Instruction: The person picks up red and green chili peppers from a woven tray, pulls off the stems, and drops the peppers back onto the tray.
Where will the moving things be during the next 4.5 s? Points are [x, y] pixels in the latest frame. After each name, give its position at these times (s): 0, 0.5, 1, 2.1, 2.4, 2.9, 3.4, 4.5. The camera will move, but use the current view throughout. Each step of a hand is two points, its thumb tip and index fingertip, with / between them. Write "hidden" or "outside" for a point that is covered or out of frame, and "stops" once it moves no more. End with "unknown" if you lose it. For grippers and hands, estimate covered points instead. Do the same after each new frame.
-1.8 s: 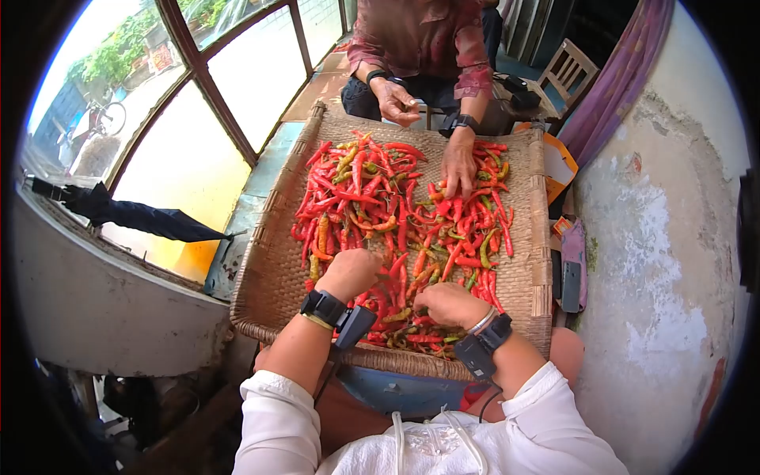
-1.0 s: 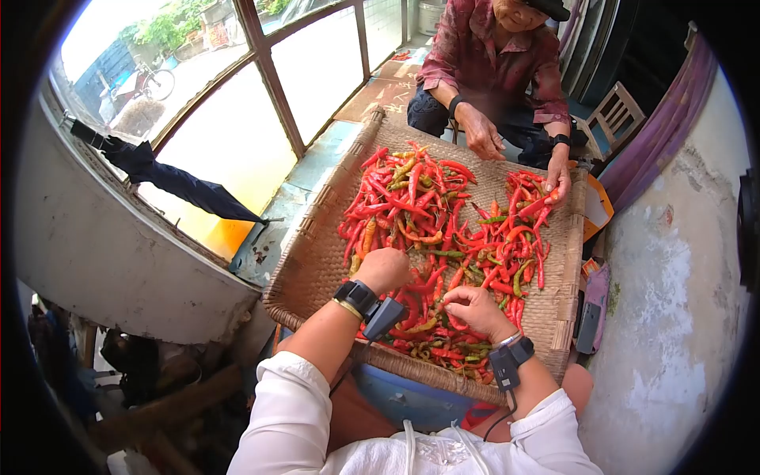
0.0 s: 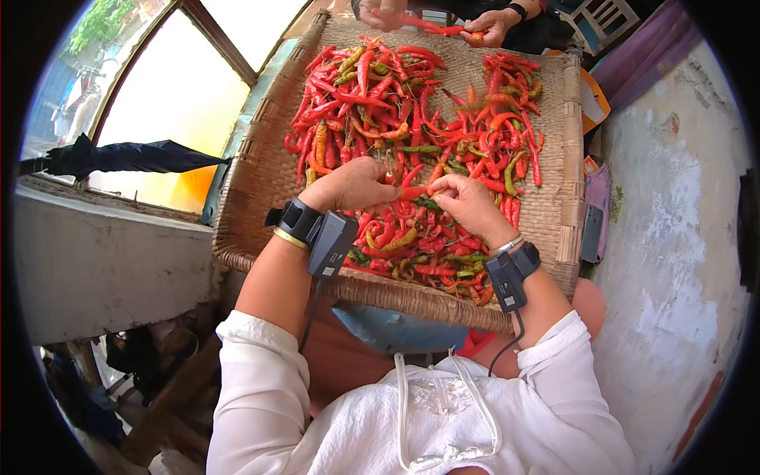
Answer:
left hand: [401, 193]/[386, 201] [394, 187]/[401, 160] [396, 190]/[395, 182] [451, 185]/[452, 173] [437, 180]/[433, 174] [457, 135]/[450, 145] [464, 129]/[459, 140] [431, 192]/[421, 185]
right hand: [437, 198]/[432, 192] [431, 211]/[434, 202] [479, 156]/[472, 150] [521, 212]/[521, 209] [521, 222]/[525, 213] [511, 218]/[509, 213] [500, 227]/[501, 217] [485, 235]/[488, 222]

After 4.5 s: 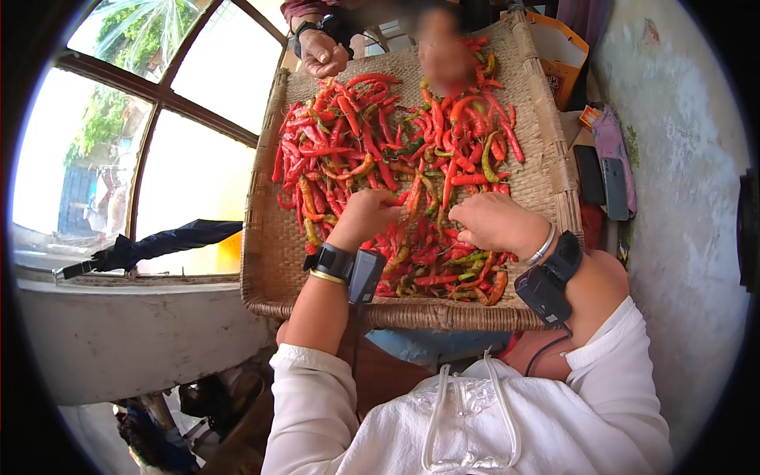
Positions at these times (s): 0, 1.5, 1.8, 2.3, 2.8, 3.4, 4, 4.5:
bunch of red and green chili peppers: [335, 133] [335, 133] [335, 133] [341, 127] [347, 128] [347, 189] [360, 223] [369, 211]
left hand: [402, 210]/[394, 206] [324, 203]/[306, 188] [338, 221]/[332, 211] [297, 146]/[275, 141] [327, 135]/[309, 127] [333, 209]/[318, 186] [349, 254]/[315, 212] [360, 234]/[340, 196]
right hand: [463, 236]/[464, 222] [463, 236]/[462, 223] [408, 234]/[404, 218] [358, 138]/[372, 115] [336, 134]/[345, 120] [338, 212]/[341, 186] [427, 273]/[428, 253] [413, 215]/[394, 184]

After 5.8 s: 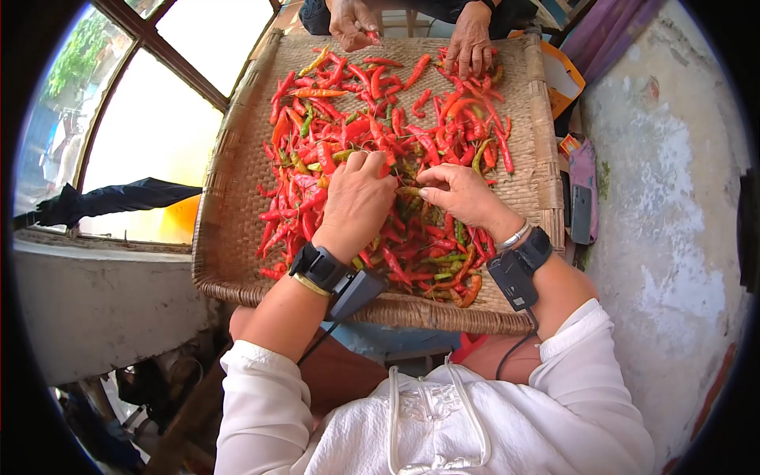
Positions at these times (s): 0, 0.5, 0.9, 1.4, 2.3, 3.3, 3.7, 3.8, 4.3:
thin yellow-green chili pepper: [410, 191] [450, 193] hidden hidden hidden hidden hidden hidden hidden
dark green chili pepper: hidden hidden hidden hidden hidden hidden [404, 211] [407, 199] [445, 99]
left hand: [390, 195]/[388, 188] [381, 189]/[375, 172] [394, 203]/[374, 178] [381, 176]/[373, 172] [384, 193]/[373, 189] [379, 219]/[391, 215] [388, 224]/[391, 212] [395, 223]/[392, 208] [396, 212]/[398, 202]
right hand: [423, 191]/[419, 177] [466, 184]/[454, 182] [443, 177]/[441, 159] [432, 190]/[426, 172] [425, 197]/[417, 193] [427, 205]/[418, 183] [415, 213]/[411, 203] [416, 205]/[413, 194] [473, 133]/[465, 123]

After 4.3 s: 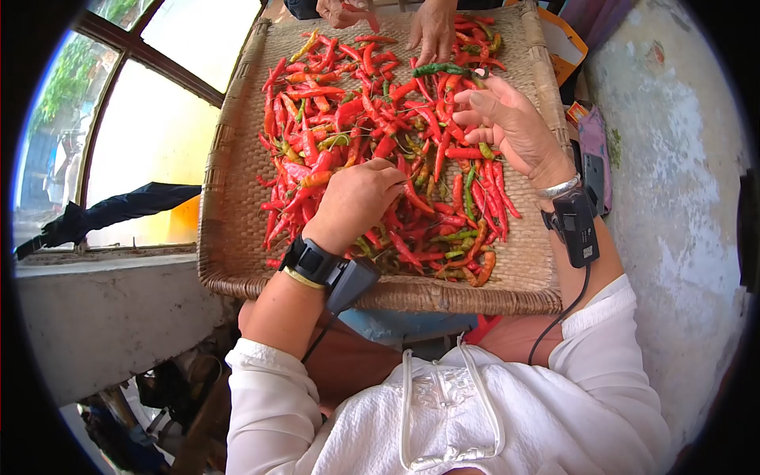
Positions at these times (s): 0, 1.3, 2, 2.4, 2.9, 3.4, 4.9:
dark green chili pepper: [442, 70] [411, 77] stops
light green chili pepper: hidden hidden hidden hidden hidden [371, 175] [419, 126]
left hand: [398, 190]/[400, 180] [419, 186]/[416, 175] [358, 150]/[350, 135] [369, 187]/[356, 137] [324, 188]/[326, 164] [373, 202]/[379, 187] [396, 215]/[391, 195]
right hand: [473, 101]/[463, 92] [426, 188]/[414, 173] [452, 113]/[444, 97] [422, 176]/[411, 168] [427, 184]/[417, 174] [415, 193]/[401, 175] [454, 111]/[439, 106]

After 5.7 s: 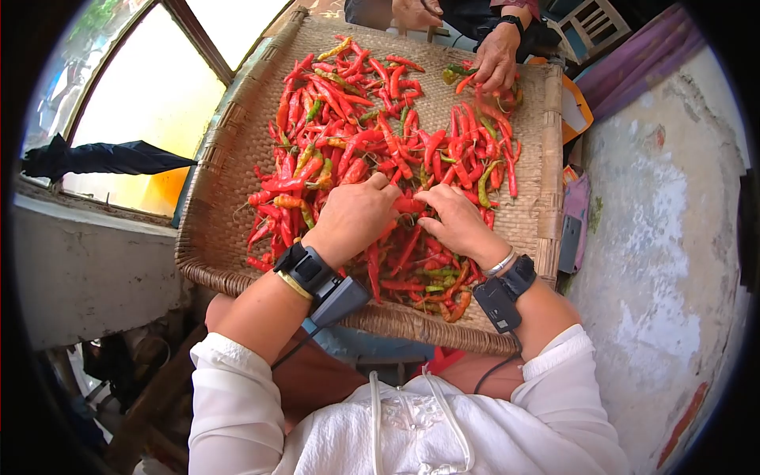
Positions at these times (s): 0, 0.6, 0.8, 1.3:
long red chili pepper: [408, 205] [464, 197] [417, 117] [393, 126]
left hand: [393, 215]/[385, 203] [393, 222]/[383, 211] [396, 240]/[384, 227] [398, 227]/[389, 218]
right hand: [423, 221]/[420, 194] [472, 188]/[472, 184] [491, 146]/[485, 139] [447, 223]/[445, 217]

